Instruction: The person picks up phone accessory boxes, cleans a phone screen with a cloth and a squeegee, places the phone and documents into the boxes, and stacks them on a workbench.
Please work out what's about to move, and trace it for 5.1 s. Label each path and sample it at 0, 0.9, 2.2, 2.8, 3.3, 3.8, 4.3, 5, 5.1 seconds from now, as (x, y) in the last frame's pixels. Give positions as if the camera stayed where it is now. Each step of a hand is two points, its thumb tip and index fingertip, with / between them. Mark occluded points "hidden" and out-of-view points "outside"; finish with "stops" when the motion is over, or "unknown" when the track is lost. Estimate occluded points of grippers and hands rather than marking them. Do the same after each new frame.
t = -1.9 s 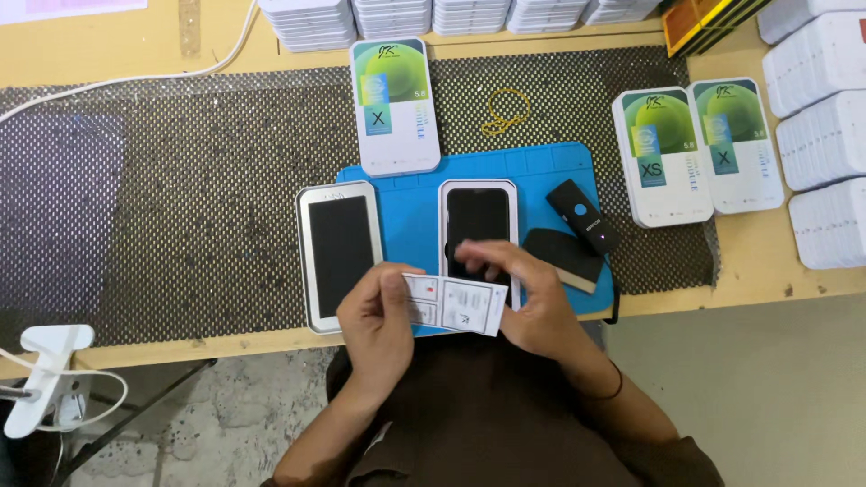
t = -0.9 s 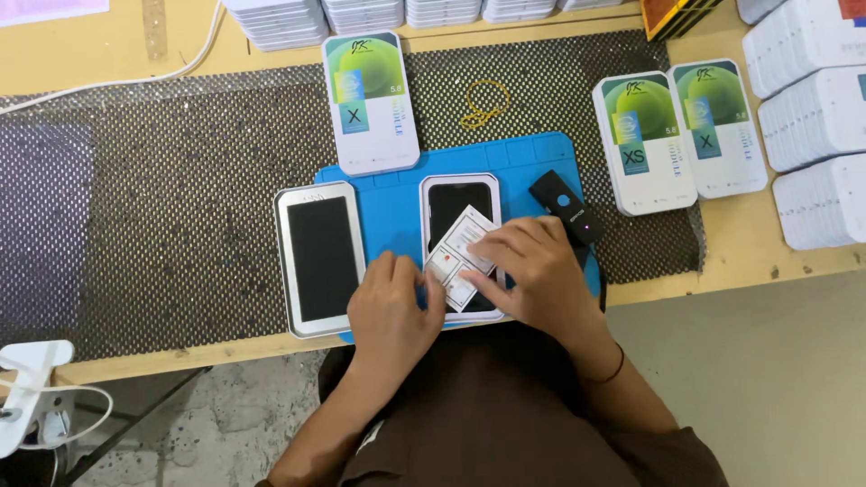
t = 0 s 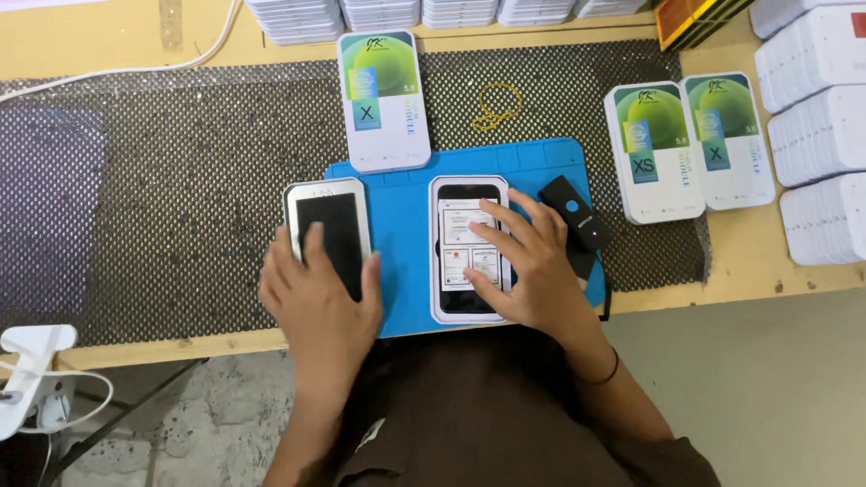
tin lid with green X label: (330, 248) (469, 252) (483, 235) (629, 167) (752, 133) (748, 127) (740, 136) stops
white box tray with phone screen: (471, 249) (476, 252) (483, 239) (625, 172) hidden hidden hidden hidden hidden
tin lid with green X label: (383, 100) (383, 100) (383, 100) (383, 100) (383, 100) (383, 100) (383, 100) (387, 95) (397, 120)
left hand: (373, 259)/(315, 227) (503, 344)/(478, 249) (445, 268)/(422, 250) (469, 282)/(461, 259) (460, 269)/(463, 261) (462, 268)/(466, 266) (479, 272)/(482, 277) (445, 146)/(383, 89) (456, 165)/(392, 114)
right hand: (466, 271)/(471, 231) (517, 256)/(511, 198) (448, 314)/(512, 212) (590, 238)/(667, 161) (709, 164)/(756, 126) (712, 160)/(764, 116) (571, 244)/(588, 202) (478, 290)/(475, 260) (479, 294)/(476, 264)

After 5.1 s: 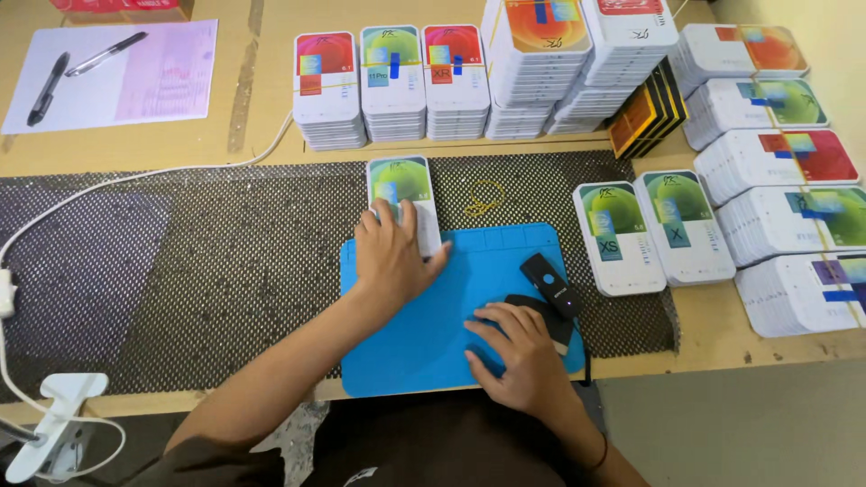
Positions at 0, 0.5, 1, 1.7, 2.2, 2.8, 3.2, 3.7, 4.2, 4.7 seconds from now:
tin lid with green X label: (405, 208) (431, 287) (429, 288) (363, 279) (361, 235) stops
white box tray with leaflet: hidden hidden hidden (427, 278) (421, 234) (424, 224) stops
black phone screen module: hidden hidden hidden (430, 280) (426, 234) (424, 227) (423, 225) (424, 216) (478, 318) (458, 316)
left hand: (451, 244)/(401, 204) (477, 356)/(429, 291) (475, 353)/(430, 297) (379, 348)/(325, 312) (371, 299)/(322, 265) (437, 249)/(397, 233) (432, 235)/(400, 229) (409, 242)/(386, 199) (455, 362)/(447, 308) (463, 371)/(433, 301)
right hand: (467, 352)/(464, 325) (473, 353)/(472, 352) (475, 356)/(472, 351) (464, 342)/(462, 327) (457, 291)/(456, 279) (458, 283)/(455, 274) (459, 280)/(454, 273) (455, 283)/(454, 274) (502, 280)/(499, 255) (455, 277)/(464, 283)

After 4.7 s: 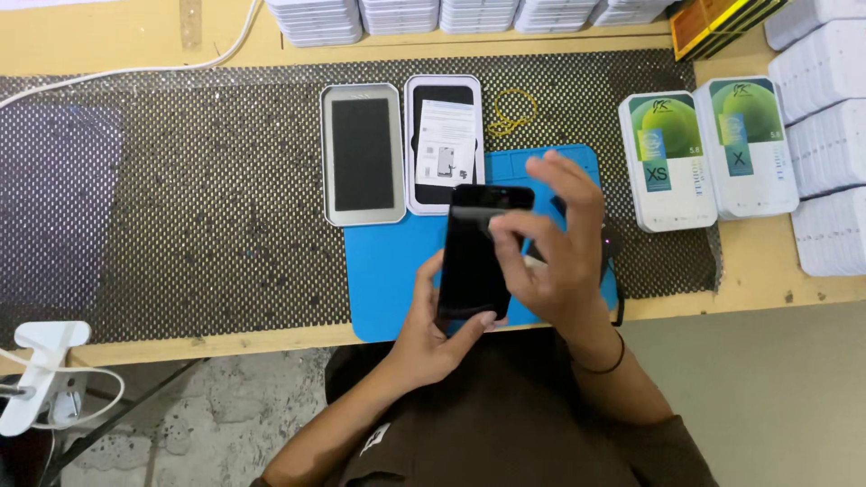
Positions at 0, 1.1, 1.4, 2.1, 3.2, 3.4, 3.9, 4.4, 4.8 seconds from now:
black phone screen module: (483, 257) (464, 232) (464, 237) (462, 241) (453, 234) (448, 227) (430, 216) (428, 215) (458, 222)
clear protective film: (484, 254) (529, 294) (527, 298) (522, 300) (521, 296) (504, 289) (434, 321) (427, 341) (479, 315)
left hand: (489, 319)/(454, 241) (486, 311)/(427, 232) (485, 310)/(427, 231) (481, 310)/(425, 232) (478, 307)/(420, 227) (463, 299)/(416, 227) (452, 288)/(402, 224) (396, 235)/(454, 271) (464, 297)/(424, 230)
right hand: (490, 216)/(500, 223) (605, 277)/(603, 277) (594, 280)/(593, 280) (586, 281)/(585, 281) (578, 284)/(576, 284) (555, 309)/(562, 301) (384, 402)/(373, 380) (417, 427)/(414, 418) (504, 227)/(506, 243)

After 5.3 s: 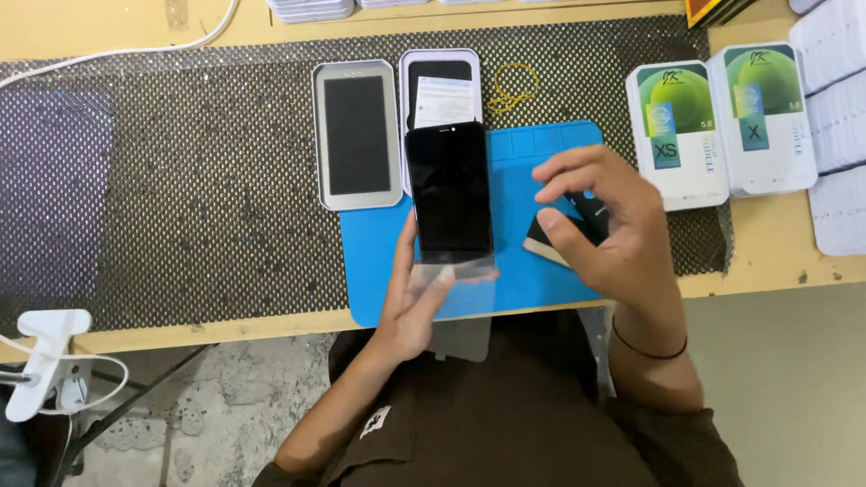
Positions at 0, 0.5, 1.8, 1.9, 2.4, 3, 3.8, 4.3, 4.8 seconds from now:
white box tray with leaflet: (441, 120) (441, 120) (432, 74) stops
black phone screen module: (451, 198) (457, 212) (468, 232) stops
clear protective film: (456, 311) (471, 243) (471, 231) (471, 231) (467, 225) (467, 222) (463, 215) (460, 229) hidden
black squeegee with felt edge: (552, 241) (552, 241) (552, 241) (552, 241) (552, 236) (499, 289) (470, 278) (456, 176) (456, 228)
left hand: (447, 272)/(415, 207) (441, 280)/(418, 211) (417, 127)/(431, 121) (421, 123)/(433, 125) (456, 172)/(448, 165) (463, 173)/(455, 167) (472, 161)/(460, 156) (431, 231)/(437, 222) (406, 250)/(441, 225)
right hand: (544, 204)/(541, 203) (506, 251)/(491, 234) (506, 263)/(501, 251) (502, 257)/(505, 244) (546, 258)/(558, 214) (496, 311)/(478, 306) (486, 309)/(463, 295) (466, 182)/(448, 180) (452, 242)/(456, 209)

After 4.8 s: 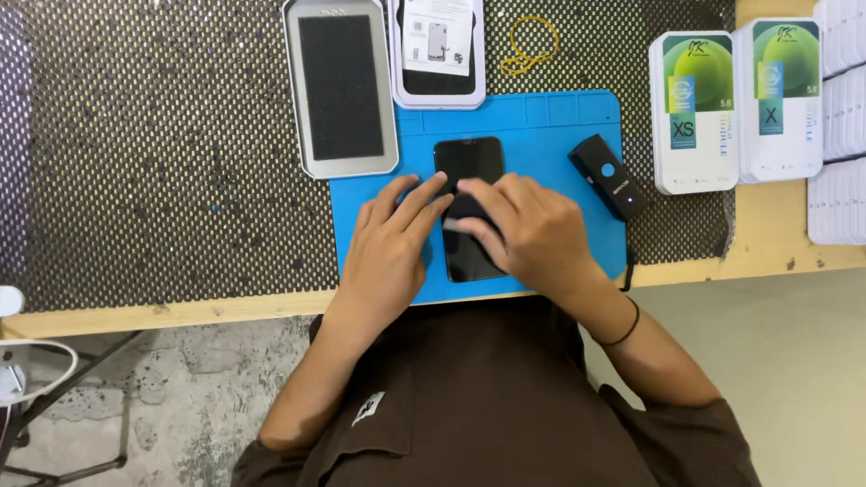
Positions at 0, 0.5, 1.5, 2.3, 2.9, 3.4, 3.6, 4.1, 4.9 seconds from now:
black phone screen module: (472, 210) (472, 210) (472, 210) (475, 210) (424, 194) (487, 207) (474, 232) (493, 227) (492, 227)
black squeegee with felt edge: (482, 210) (481, 235) (494, 267) (559, 227) (575, 220) (591, 227) stops
left hand: (406, 226)/(449, 200) (403, 232)/(452, 202) (404, 233)/(454, 206) (509, 277)/(504, 228) (414, 259)/(408, 212) (437, 270)/(424, 202) (483, 255)/(440, 191) (424, 225)/(430, 210) (450, 233)/(458, 234)
right hand: (460, 220)/(465, 183) (451, 241)/(451, 209) (468, 285)/(459, 265) (543, 223)/(555, 185) (559, 211)/(562, 192) (516, 231)/(504, 190) (498, 253)/(486, 226) (512, 246)/(506, 224) (500, 239)/(499, 203)

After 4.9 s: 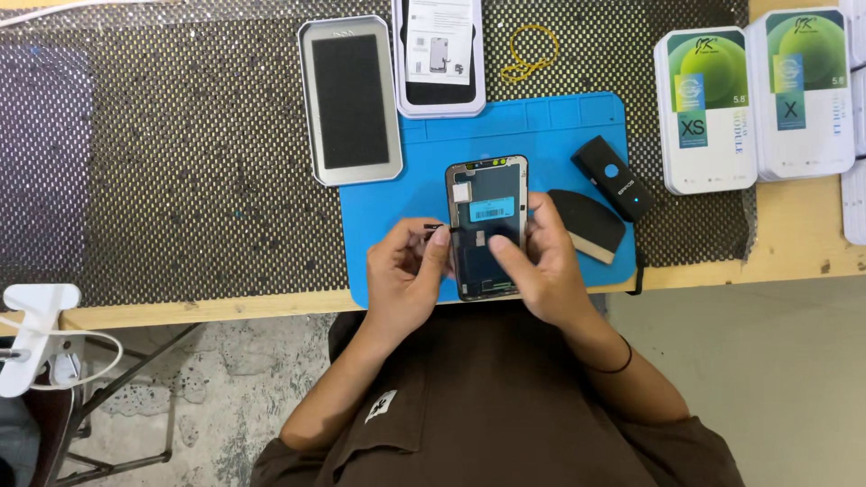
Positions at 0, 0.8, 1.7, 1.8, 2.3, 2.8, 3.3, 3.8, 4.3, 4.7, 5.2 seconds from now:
black phone screen module: (489, 227) (500, 241) (494, 244) (495, 244) (492, 244) (479, 244) (478, 245) (482, 241) (493, 238) (497, 237) (489, 234)
left hand: (444, 232)/(453, 234) (439, 240)/(460, 249) (442, 259)/(461, 250) (424, 252)/(458, 252) (462, 257)/(453, 250) (453, 242)/(435, 246) (452, 240)/(434, 244) (483, 268)/(469, 244) (446, 243)/(448, 236) (458, 254)/(460, 251) (450, 247)/(454, 237)
right hand: (492, 238)/(490, 203) (479, 238)/(506, 208) (494, 240)/(503, 216) (494, 239)/(501, 215) (495, 236)/(499, 216) (493, 251)/(487, 219) (491, 252)/(487, 218) (497, 248)/(489, 216) (509, 242)/(505, 214) (515, 241)/(510, 213) (501, 241)/(497, 206)

